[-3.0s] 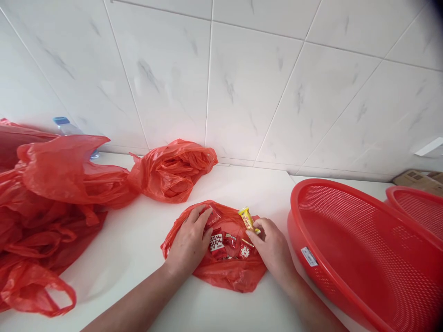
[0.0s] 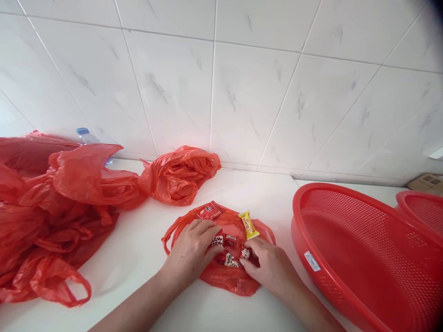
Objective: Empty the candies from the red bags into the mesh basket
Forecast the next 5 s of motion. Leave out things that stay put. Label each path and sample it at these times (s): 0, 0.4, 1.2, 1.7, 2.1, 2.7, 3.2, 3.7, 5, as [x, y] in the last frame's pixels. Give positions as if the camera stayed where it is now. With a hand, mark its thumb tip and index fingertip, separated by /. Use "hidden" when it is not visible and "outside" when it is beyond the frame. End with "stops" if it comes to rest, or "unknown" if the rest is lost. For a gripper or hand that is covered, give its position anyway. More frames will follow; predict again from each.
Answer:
dark red candy with white heart: [231, 260] [231, 260] [232, 264] [231, 273] [250, 246] [224, 243] [213, 233] [213, 233] [218, 240]
red candy with white printed label: [217, 242] [214, 237] [209, 233] [209, 234] [212, 246] [214, 250] [216, 253] [216, 253] hidden
red candy with cartoon face: [246, 253] [246, 252] hidden hidden hidden hidden hidden [232, 247] [243, 245]
left hand: [217, 243]/[222, 229] [213, 248]/[218, 236] [206, 235]/[212, 230] [204, 233]/[203, 220] [208, 240]/[215, 226] [228, 251]/[228, 258] [214, 237]/[214, 245] [213, 238]/[215, 245] [216, 248]/[215, 221]
right hand: [246, 256]/[245, 253] [248, 255]/[246, 254] [237, 272]/[232, 254] [240, 274]/[239, 275] [248, 249]/[252, 254] [243, 266]/[231, 255] [233, 261]/[228, 254] [242, 255]/[236, 262] [252, 238]/[251, 239]

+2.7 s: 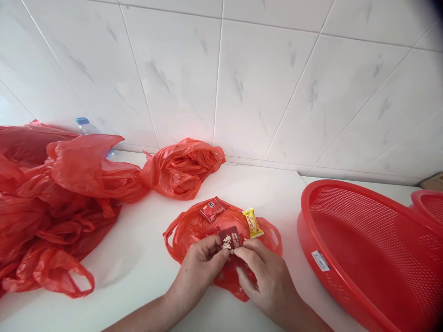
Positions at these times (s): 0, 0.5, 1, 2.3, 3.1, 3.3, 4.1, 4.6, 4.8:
dark red candy with white heart: [229, 240] [217, 230] [217, 229] [223, 237] [227, 234] [235, 243] [236, 246] [234, 248] [231, 249]
red candy with cartoon face: hidden hidden [236, 243] [248, 242] [245, 255] hidden hidden hidden hidden
left hand: [233, 248]/[233, 256] [218, 234]/[218, 242] [217, 234]/[219, 241] [220, 244]/[219, 217] [220, 239]/[215, 218] [228, 249]/[223, 226] [226, 245]/[222, 227] [233, 257]/[227, 229] [232, 256]/[232, 247]
right hand: [247, 264]/[235, 252] [236, 257]/[232, 250] [246, 252]/[240, 259] [257, 235]/[256, 237] [247, 247]/[246, 242] [240, 254]/[237, 254] [243, 247]/[238, 254] [241, 252]/[240, 261] [238, 255]/[237, 253]

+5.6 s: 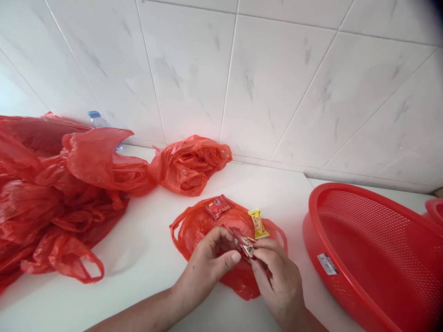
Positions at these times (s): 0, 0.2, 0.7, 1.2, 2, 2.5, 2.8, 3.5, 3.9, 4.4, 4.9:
dark red candy with white heart: [242, 244] [238, 241] [233, 236] [233, 243] [233, 248] [233, 249] [233, 250] [231, 251] [232, 252] [235, 259] [233, 254]
left hand: [241, 254]/[237, 245] [244, 253]/[245, 252] [236, 243]/[236, 247] [237, 243]/[235, 236] [241, 255]/[236, 252] [243, 257]/[238, 253] [243, 255]/[240, 248] [241, 253]/[238, 247] [241, 255]/[240, 248] [240, 253]/[234, 251] [239, 251]/[235, 257]
right hand: [258, 256]/[251, 256] [255, 257]/[246, 258] [244, 253]/[247, 249] [244, 254]/[252, 264] [245, 251]/[246, 262] [246, 251]/[250, 263] [246, 253]/[250, 265] [244, 262]/[255, 270] [246, 258]/[255, 271] [249, 256]/[255, 270] [245, 263]/[250, 273]

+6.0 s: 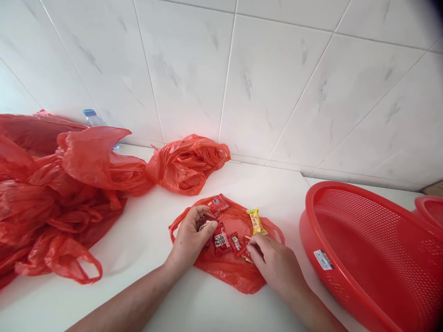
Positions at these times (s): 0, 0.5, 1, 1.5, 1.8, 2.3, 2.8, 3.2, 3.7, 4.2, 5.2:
yellow wrapped candy: [256, 222] [256, 220] [258, 223] [237, 240] [237, 245] [240, 250] [235, 244] [241, 238] [244, 226] [244, 225] [242, 222]
dark red candy with white heart: [206, 222] [216, 228] [215, 226] stops
left hand: [215, 221]/[212, 211] [214, 232]/[225, 215] [212, 228]/[224, 220] [231, 248]/[230, 220] [233, 252]/[233, 241] [233, 256]/[240, 237] [229, 249]/[230, 236] [231, 245]/[228, 229] [216, 228]/[221, 223] [205, 218]/[209, 210] [208, 229]/[219, 219]
right hand: [254, 244]/[255, 250] [263, 233]/[260, 221] [270, 233]/[262, 221] [256, 251]/[245, 239] [244, 254]/[242, 236] [245, 256]/[241, 250] [244, 255]/[247, 256] [253, 245]/[259, 258] [254, 235]/[256, 236] [256, 236]/[253, 229] [254, 241]/[259, 247]

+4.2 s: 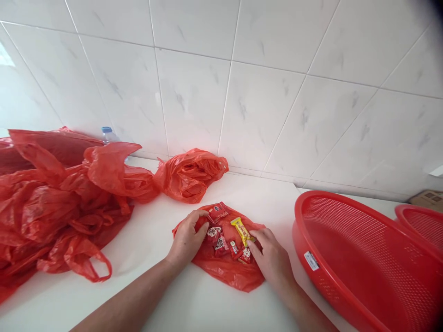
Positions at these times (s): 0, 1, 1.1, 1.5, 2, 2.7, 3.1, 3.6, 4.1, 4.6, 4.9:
red candy with white printed label: [220, 245] [220, 245] [220, 245] hidden hidden [225, 236] [223, 234] [220, 229] [226, 236] [217, 231] [227, 242]
left hand: [206, 223]/[209, 216] [209, 233]/[219, 223] [215, 237]/[223, 228] [219, 249]/[228, 243] [218, 239]/[228, 238] [216, 236]/[221, 237] [216, 236]/[220, 237] [217, 238]/[221, 240] [220, 243]/[228, 244] [210, 224]/[211, 229] [221, 233]/[220, 232]
right hand: [253, 241]/[250, 235] [251, 245]/[255, 251] [246, 251]/[252, 253] [247, 258]/[246, 251] [240, 258]/[236, 250] [248, 261]/[244, 254] [252, 264]/[242, 249] [243, 255]/[240, 243] [248, 260]/[251, 249] [248, 256]/[247, 238] [243, 251]/[241, 239]

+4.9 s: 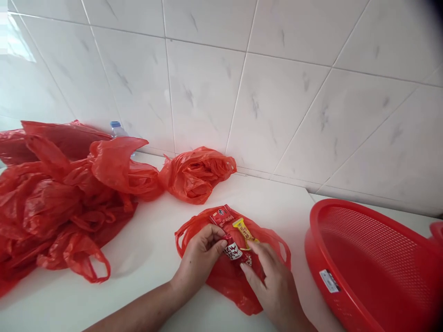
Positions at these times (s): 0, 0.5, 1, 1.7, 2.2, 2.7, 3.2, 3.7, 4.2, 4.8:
yellow wrapped candy: [244, 231] [246, 234] [249, 237] [237, 253] [229, 243] [241, 271] [238, 266] [245, 263] [246, 241] [241, 242]
red candy with white printed label: [233, 251] [225, 244] [227, 242] stops
left hand: [226, 240]/[226, 239] [218, 236]/[222, 229] [219, 241]/[228, 237] [227, 239]/[225, 248] [217, 229]/[215, 239] [233, 260]/[235, 269] [235, 257]/[238, 262] [234, 260]/[238, 262] [217, 232]/[222, 233] [222, 219]/[224, 212]
right hand: [250, 262]/[248, 248] [255, 248]/[254, 236] [254, 247]/[253, 241] [245, 267]/[249, 260] [247, 264]/[249, 263] [247, 266]/[242, 267] [250, 260]/[245, 269] [255, 257]/[250, 259] [262, 245]/[260, 249] [261, 250]/[263, 257]

